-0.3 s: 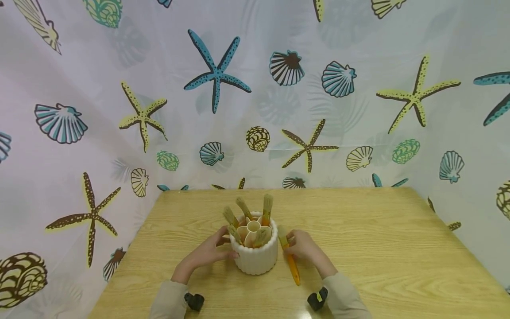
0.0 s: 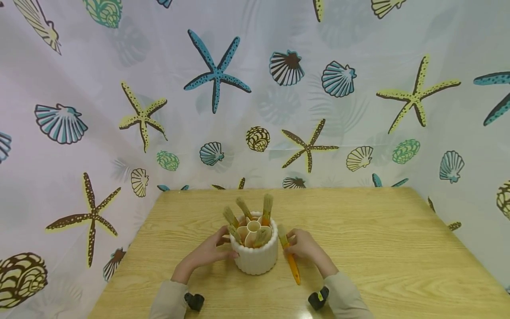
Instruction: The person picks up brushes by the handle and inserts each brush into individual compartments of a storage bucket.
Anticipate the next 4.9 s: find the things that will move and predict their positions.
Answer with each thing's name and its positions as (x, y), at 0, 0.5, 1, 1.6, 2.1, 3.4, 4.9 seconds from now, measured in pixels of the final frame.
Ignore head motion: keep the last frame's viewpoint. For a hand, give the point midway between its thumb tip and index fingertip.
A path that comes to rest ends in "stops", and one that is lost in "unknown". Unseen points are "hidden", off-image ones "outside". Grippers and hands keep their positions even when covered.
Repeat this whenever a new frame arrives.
orange-handled paintbrush: (288, 254) (289, 251) (290, 247) (291, 243) (290, 238) (291, 217) (294, 204)
right hand: (286, 240) (286, 236) (286, 231) (287, 226) (287, 221) (292, 205) (297, 196)

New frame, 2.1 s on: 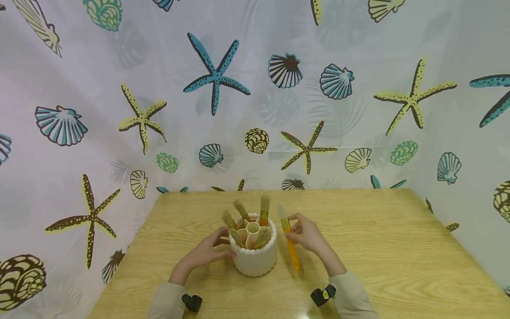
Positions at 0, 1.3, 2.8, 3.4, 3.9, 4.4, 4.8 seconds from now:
orange-handled paintbrush: (289, 239) (290, 219) (293, 206) (289, 208) (284, 212) (281, 212) (280, 214)
right hand: (286, 223) (291, 206) (296, 197) (291, 200) (286, 202) (283, 205) (281, 206)

